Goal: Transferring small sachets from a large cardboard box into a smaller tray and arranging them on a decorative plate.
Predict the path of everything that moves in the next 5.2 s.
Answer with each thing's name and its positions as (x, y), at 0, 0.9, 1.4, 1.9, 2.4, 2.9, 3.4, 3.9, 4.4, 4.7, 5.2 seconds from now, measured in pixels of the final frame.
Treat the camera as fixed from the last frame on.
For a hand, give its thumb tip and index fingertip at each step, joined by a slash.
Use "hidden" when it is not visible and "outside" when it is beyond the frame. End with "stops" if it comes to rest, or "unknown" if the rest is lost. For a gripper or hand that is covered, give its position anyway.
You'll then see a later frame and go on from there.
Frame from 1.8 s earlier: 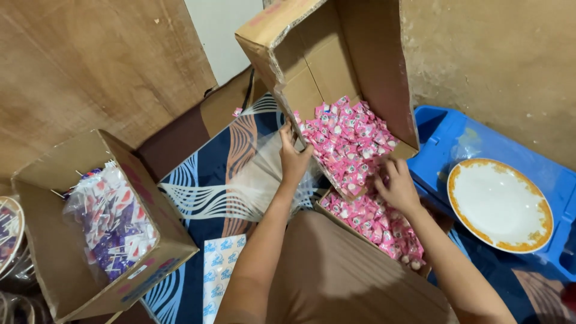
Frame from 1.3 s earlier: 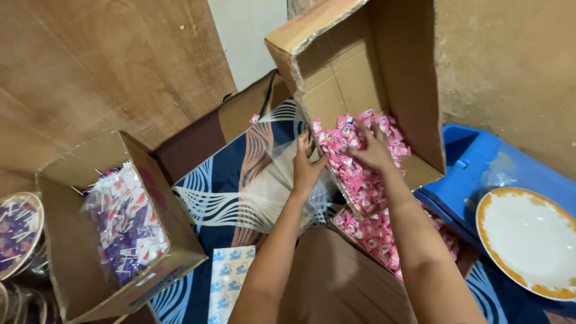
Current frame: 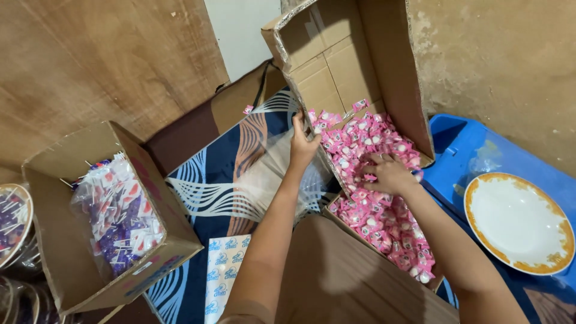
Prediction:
large cardboard box of pink sachets: (351, 90) (346, 92) (310, 90) (244, 88) (214, 117) (207, 132) (232, 135) stops
small cardboard tray of pink sachets: (387, 229) (387, 229) (387, 229) (387, 229) (387, 229) (417, 203) (422, 214) (451, 242) (460, 255) (467, 254) (454, 251)
left hand: (321, 135)/(305, 111) (321, 134)/(299, 110) (297, 131)/(270, 124) (264, 125)/(238, 141) (244, 137)/(229, 154) (240, 148)/(230, 174) (360, 185)/(363, 169) (387, 203)/(395, 188) (400, 214)/(406, 196) (416, 220)/(428, 206) (440, 266)/(451, 251)
right hand: (365, 188)/(363, 173) (389, 222)/(388, 202) (395, 223)/(398, 203) (396, 219)/(399, 203) (398, 223)/(401, 207) (439, 245)/(444, 228) (450, 257)/(463, 247) (489, 289)/(499, 279) (514, 306)/(526, 298) (503, 300)/(516, 295) (489, 298)/(495, 286)

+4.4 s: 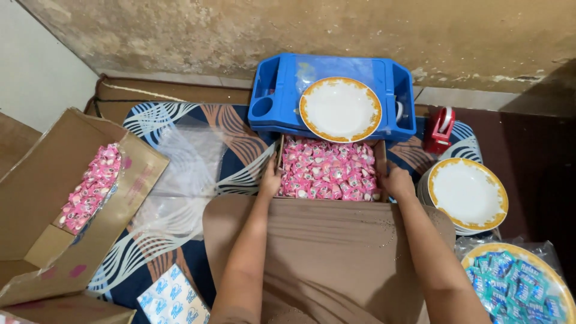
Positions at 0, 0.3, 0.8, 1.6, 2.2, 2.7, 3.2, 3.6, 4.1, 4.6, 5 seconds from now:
left hand: (282, 168)/(277, 151) (290, 165)/(290, 149) (327, 185)/(328, 169) (324, 176)/(327, 167) (317, 168)/(322, 149) (320, 192)/(319, 171) (319, 174)/(318, 160) (303, 173)/(305, 165) (322, 192)/(318, 171) (310, 175)/(314, 167) (300, 177)/(298, 159)
right hand: (383, 176)/(389, 164) (373, 178)/(379, 168) (368, 182)/(368, 171) (354, 193)/(353, 173) (358, 177)/(356, 164) (338, 192)/(331, 178) (341, 184)/(335, 170) (339, 195)/(340, 166) (352, 186)/(347, 168) (363, 171)/(364, 166) (369, 169)/(367, 164)

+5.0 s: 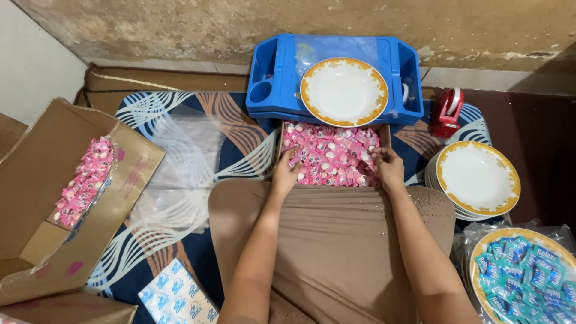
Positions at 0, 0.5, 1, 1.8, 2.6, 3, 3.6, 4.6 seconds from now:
bunch of pink sachets: (371, 162) (368, 161) (366, 157) (372, 103) (351, 85) stops
bunch of pink sachets: (294, 160) (293, 159) (292, 158) (294, 159) (313, 132) (310, 114) (336, 97) (330, 83)
left hand: (302, 165)/(300, 147) (299, 162)/(298, 145) (299, 161)/(296, 144) (303, 159)/(302, 152) (310, 132)/(312, 128) (311, 113)/(312, 108) (346, 100)/(342, 94) (365, 100)/(356, 95)
right hand: (375, 156)/(372, 151) (373, 155)/(370, 143) (367, 162)/(370, 141) (378, 110)/(365, 93) (370, 165)/(367, 153) (365, 169)/(360, 161) (365, 172)/(362, 164) (365, 174)/(362, 163)

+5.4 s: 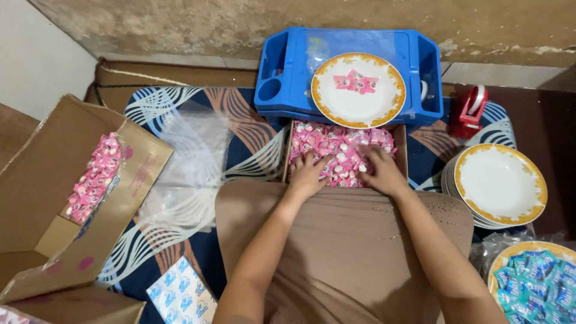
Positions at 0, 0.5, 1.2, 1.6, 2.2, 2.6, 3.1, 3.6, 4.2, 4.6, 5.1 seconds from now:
bunch of pink sachets: hidden hidden (302, 159) (303, 158) (330, 111) (350, 99) (353, 98) (353, 100) (352, 101) (351, 97) (339, 93)
bunch of pink sachets: hidden hidden (383, 154) (384, 155) (389, 154) (397, 156) (400, 112) (386, 95) (381, 102) (377, 103) (379, 96)
left hand: (331, 178)/(332, 156) (314, 161)/(320, 150) (307, 158)/(307, 147) (309, 162)/(308, 149) (332, 115)/(332, 105) (341, 112)/(345, 98) (329, 106)/(332, 99) (340, 100)/(340, 92) (338, 105)/(344, 101) (354, 112)/(354, 105) (356, 115)/(349, 107)
right hand: (359, 176)/(361, 150) (375, 159)/(374, 142) (380, 156)/(380, 146) (381, 155)/(380, 147) (389, 153)/(387, 148) (401, 147)/(401, 139) (407, 105)/(404, 92) (389, 88)/(395, 81) (392, 107)/(387, 101) (387, 109)/(383, 100) (388, 98)/(387, 98)

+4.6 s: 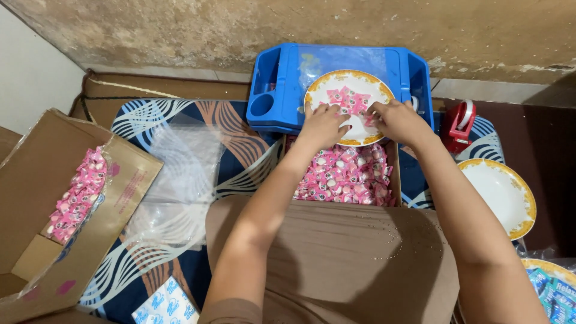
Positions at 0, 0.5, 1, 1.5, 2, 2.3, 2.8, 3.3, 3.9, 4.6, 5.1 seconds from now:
bunch of pink sachets: (344, 112) (332, 108) hidden hidden hidden hidden hidden hidden hidden hidden hidden
bunch of pink sachets: (369, 118) (371, 111) (356, 110) stops
bunch of pink sachets: hidden hidden hidden hidden hidden hidden (306, 174) (309, 172) (306, 172) (313, 171) (315, 137)
left hand: (347, 127)/(347, 119) (349, 129)/(342, 122) (330, 128)/(335, 113) (322, 189)/(321, 164) (316, 180)/(317, 170) (311, 176)/(313, 170) (313, 176)/(310, 163) (316, 174)/(310, 161) (314, 175)/(312, 165) (320, 174)/(320, 163) (316, 139)/(319, 132)
right hand: (379, 124)/(375, 115) (380, 113)/(379, 113) (381, 123)/(382, 111) (344, 198)/(348, 162) (366, 182)/(360, 174) (369, 179)/(367, 167) (372, 182)/(375, 167) (369, 183)/(375, 175) (387, 175)/(389, 173) (386, 179)/(389, 178) (383, 179)/(385, 179)

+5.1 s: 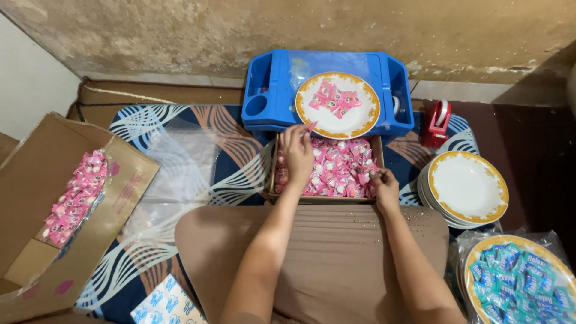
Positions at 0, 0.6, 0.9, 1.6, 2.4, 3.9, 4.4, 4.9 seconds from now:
bunch of pink sachets: (309, 128) (324, 118) (329, 120) (329, 120) (329, 120) hidden hidden hidden
bunch of pink sachets: (370, 172) (371, 172) (372, 170) (358, 123) (347, 119) stops
left hand: (309, 132)/(312, 125) (318, 110)/(320, 100) (302, 143)/(297, 129) (321, 122)/(325, 115) (312, 112)/(314, 110) (302, 173)/(304, 167) (294, 174)/(294, 161) (292, 169)/(291, 162)
right hand: (371, 171)/(372, 171) (371, 169)/(372, 169) (374, 168)/(376, 169) (364, 122)/(364, 120) (382, 141)/(382, 140) (367, 178)/(362, 169) (357, 198)/(353, 190) (363, 160)/(363, 157)

